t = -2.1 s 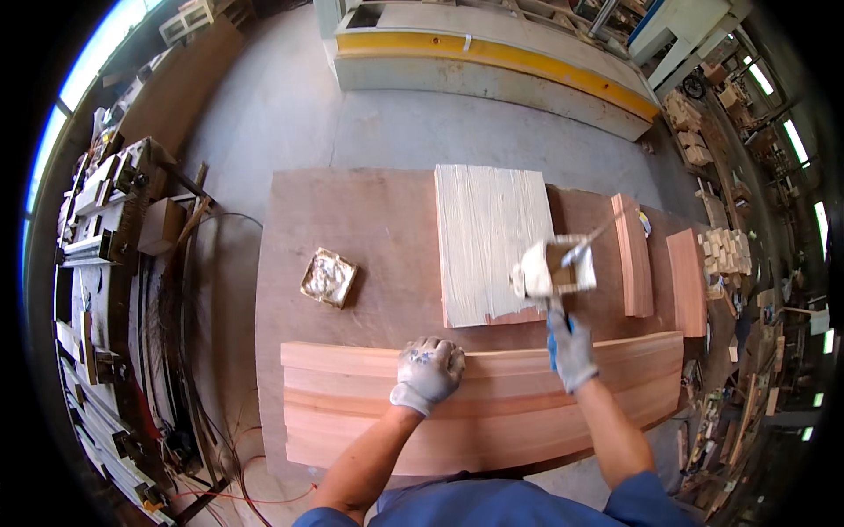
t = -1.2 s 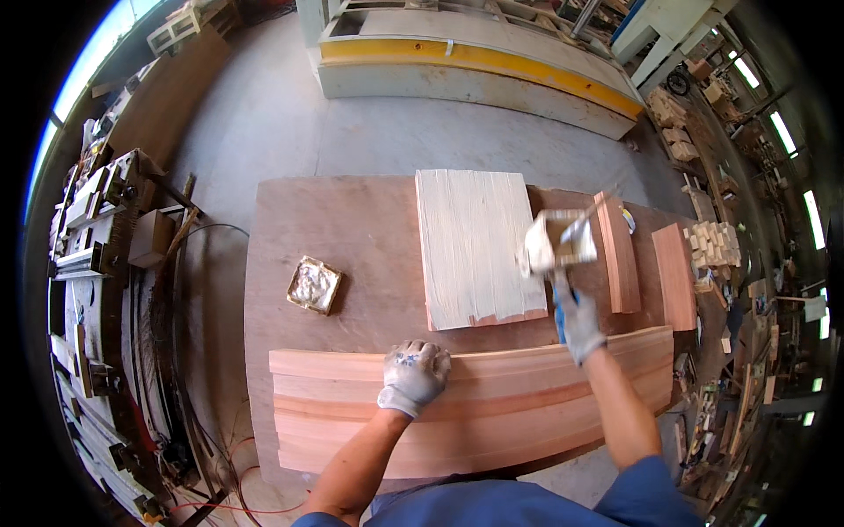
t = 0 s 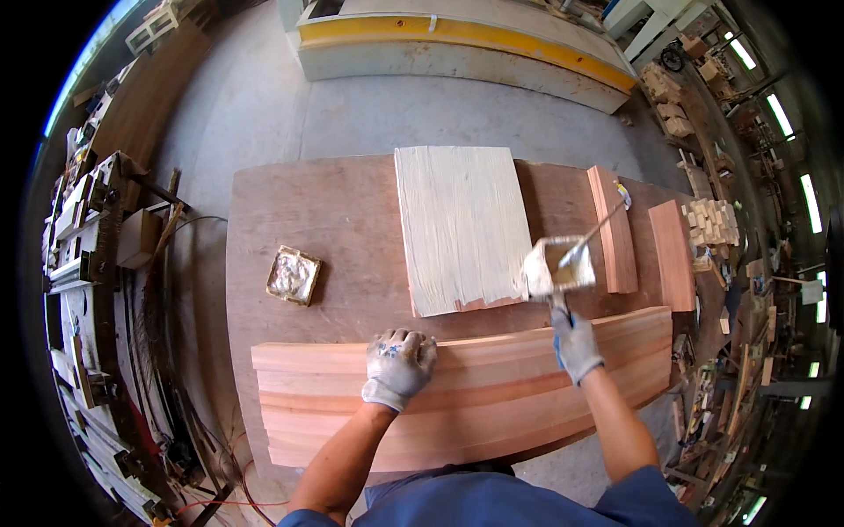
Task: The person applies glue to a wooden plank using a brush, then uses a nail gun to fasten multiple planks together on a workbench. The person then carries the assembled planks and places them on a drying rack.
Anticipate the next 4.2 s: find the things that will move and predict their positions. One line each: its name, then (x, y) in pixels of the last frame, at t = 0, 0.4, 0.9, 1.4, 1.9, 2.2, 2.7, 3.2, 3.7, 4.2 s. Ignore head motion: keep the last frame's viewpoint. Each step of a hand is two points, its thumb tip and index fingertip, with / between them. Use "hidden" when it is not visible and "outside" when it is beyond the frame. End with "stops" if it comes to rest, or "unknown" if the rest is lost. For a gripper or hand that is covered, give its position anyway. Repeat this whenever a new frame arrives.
glue roller hopper with handle and brush: (561, 267) (517, 125) (560, 280) (542, 284) (521, 288) (495, 245) (493, 267) (493, 278) (463, 285) (453, 296)
left hand: (429, 345)/(422, 343) (424, 343)/(417, 342) (433, 339)/(424, 338) (430, 338)/(421, 339) (433, 336)/(424, 338) (435, 335)/(425, 337) (435, 335)/(425, 338) (437, 336)/(426, 339) (429, 332)/(423, 336) (413, 329)/(410, 333)
right hand: (554, 306)/(556, 327) (513, 158)/(514, 180) (556, 320)/(555, 341) (540, 323)/(541, 340) (518, 333)/(522, 348) (497, 295)/(502, 314) (484, 314)/(494, 329) (484, 326)/(490, 343) (459, 330)/(472, 343) (450, 343)/(464, 355)

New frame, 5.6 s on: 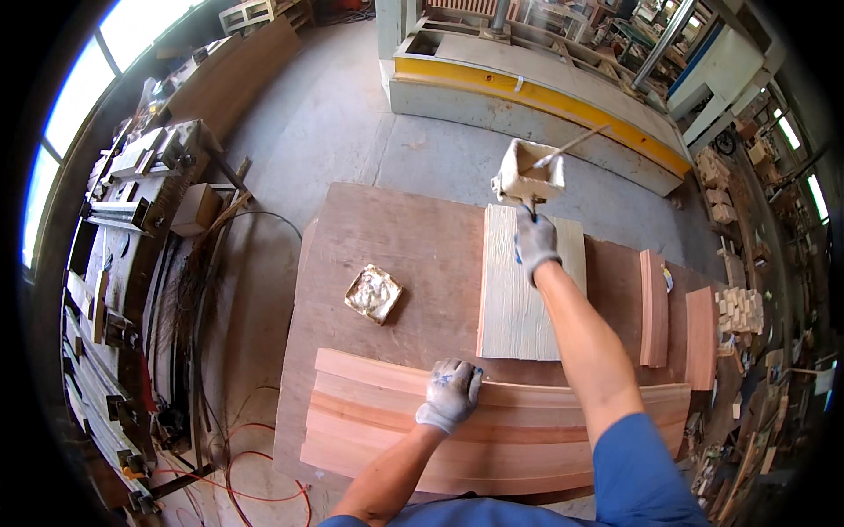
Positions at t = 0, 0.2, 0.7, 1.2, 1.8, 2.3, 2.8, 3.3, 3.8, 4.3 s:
glue roller hopper with handle and brush: (531, 171) (529, 268) (519, 199) (559, 329) (552, 173) (563, 332) (580, 193) (579, 307) (588, 205) (607, 354)
right hand: (517, 212)/(515, 233) (529, 310)/(530, 332) (506, 242)/(507, 260) (552, 367)/(554, 388) (544, 208)/(543, 230) (555, 365)/(557, 383) (572, 226)/(568, 246) (569, 344)/(570, 360) (579, 233)/(578, 251) (596, 388)/(594, 406)

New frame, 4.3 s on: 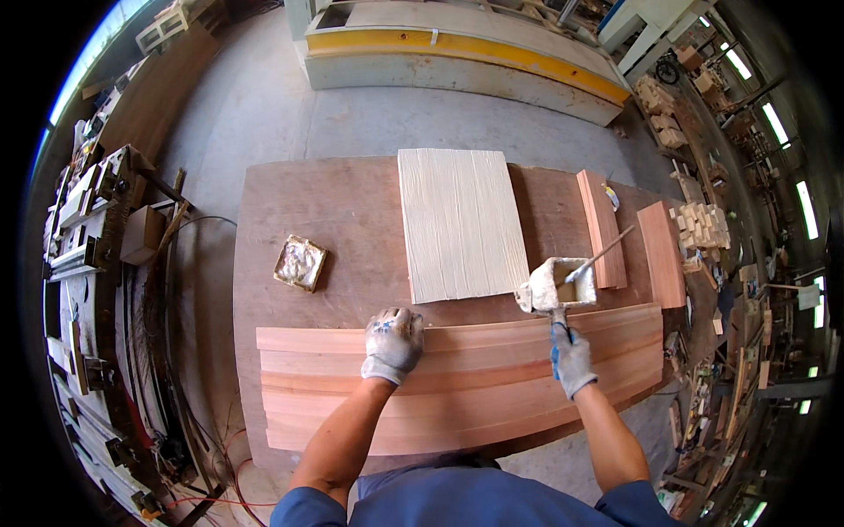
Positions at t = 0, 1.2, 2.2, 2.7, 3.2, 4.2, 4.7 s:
glue roller hopper with handle and brush: (561, 285) (525, 180) (495, 122) (504, 259) (479, 238) (482, 290) (433, 148)
right hand: (554, 322)/(557, 342) (518, 219)/(521, 239) (491, 156)/(494, 175) (493, 298)/(497, 316) (474, 280)/(480, 298) (476, 337)/(480, 355) (430, 191)/(435, 210)

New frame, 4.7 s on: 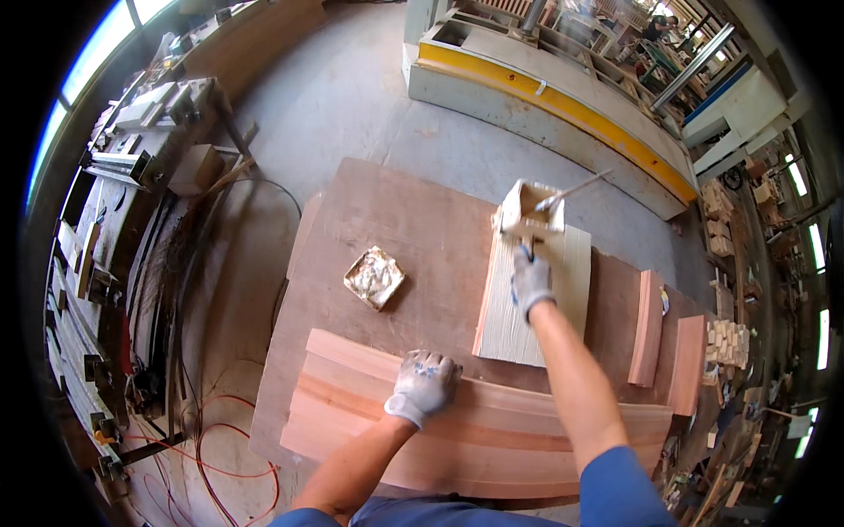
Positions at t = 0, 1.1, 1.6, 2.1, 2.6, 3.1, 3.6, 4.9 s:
glue roller hopper with handle and brush: (531, 209) (518, 339) (539, 175) (552, 264) (565, 203) (593, 291) (617, 232) (600, 355)
left hand: (454, 370)/(446, 372) (456, 362)/(445, 366) (452, 367)/(444, 372) (445, 364)/(436, 368) (441, 367)/(434, 370) (440, 368)/(432, 370) (436, 366)/(429, 369) (441, 358)/(433, 359)
right hand: (516, 249)/(514, 268) (502, 385)/(502, 403) (524, 210)/(522, 231) (538, 308)/(541, 323) (543, 235)/(539, 253) (579, 320)/(579, 339) (605, 261)/(598, 278) (585, 388)/(579, 405)

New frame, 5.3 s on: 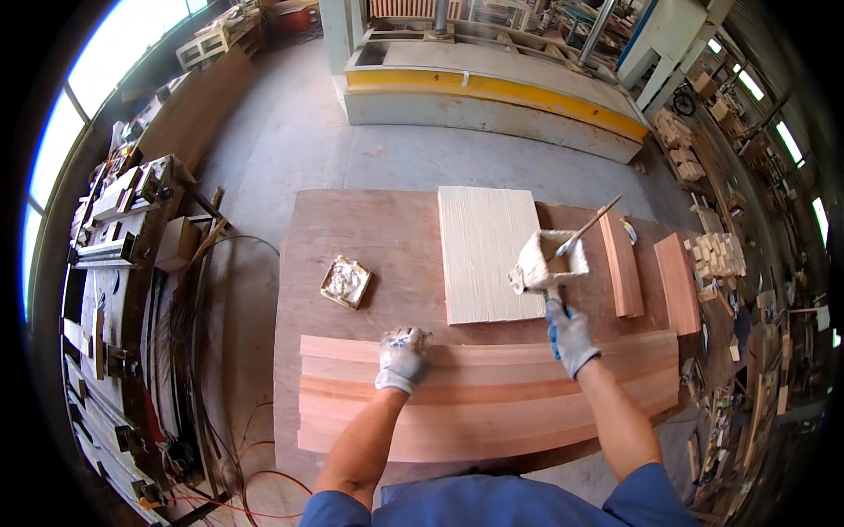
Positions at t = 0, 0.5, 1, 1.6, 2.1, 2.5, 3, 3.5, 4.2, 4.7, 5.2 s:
glue roller hopper with handle and brush: (551, 261) (519, 170) (498, 272) (485, 245) (472, 160) (508, 254) (499, 154) (466, 234) (353, 245) (341, 262) (334, 263)
right hand: (550, 301)/(552, 322) (511, 197)/(515, 215) (501, 308)/(505, 327) (487, 284)/(490, 307) (469, 189)/(473, 206) (513, 294)/(515, 313) (494, 180)/(498, 198) (467, 277)/(474, 281) (372, 283)/(386, 291) (366, 294)/(379, 296) (400, 298)/(411, 289)

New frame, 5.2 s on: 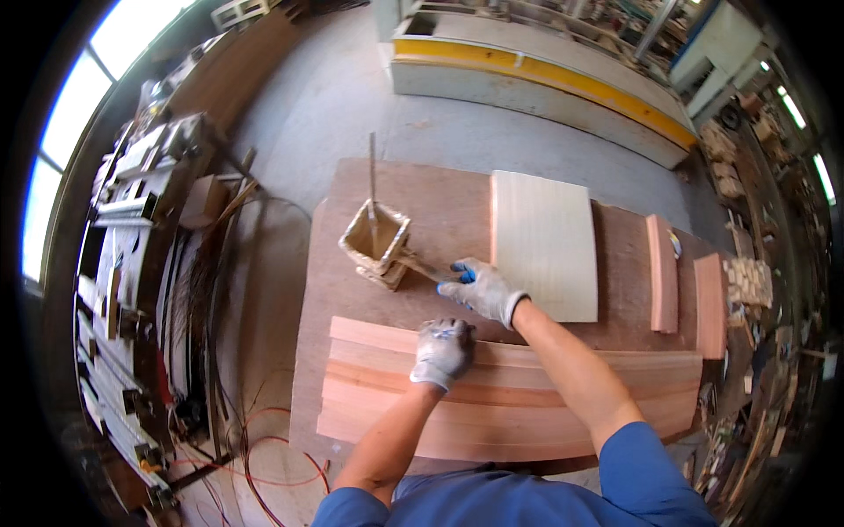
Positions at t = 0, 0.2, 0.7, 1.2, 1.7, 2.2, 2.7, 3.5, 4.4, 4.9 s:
short wooden plank with glued edge: hidden hidden hidden hidden hidden (582, 254) (584, 241) (679, 378) (611, 464) (631, 456)
long wooden plank: hidden hidden hidden hidden hidden (544, 443) (544, 443) (544, 443) (540, 414) (503, 433)
left hand: (471, 332)/(463, 333) (468, 331)/(457, 334) (427, 316)/(416, 307) (424, 303)/(396, 282) (416, 298)/(395, 276) (420, 335)/(402, 310) (447, 369)/(429, 340) (489, 368)/(476, 335) (590, 480)/(599, 462) (608, 467)/(617, 446)
right hand: (444, 285)/(456, 276) (506, 313)/(510, 307) (578, 323)/(586, 314) (415, 275)/(432, 267) (415, 281)/(432, 274) (569, 328)/(593, 317) (577, 311)/(595, 296) (656, 437)/(645, 432) (658, 429)/(666, 412) (643, 443)/(647, 428)

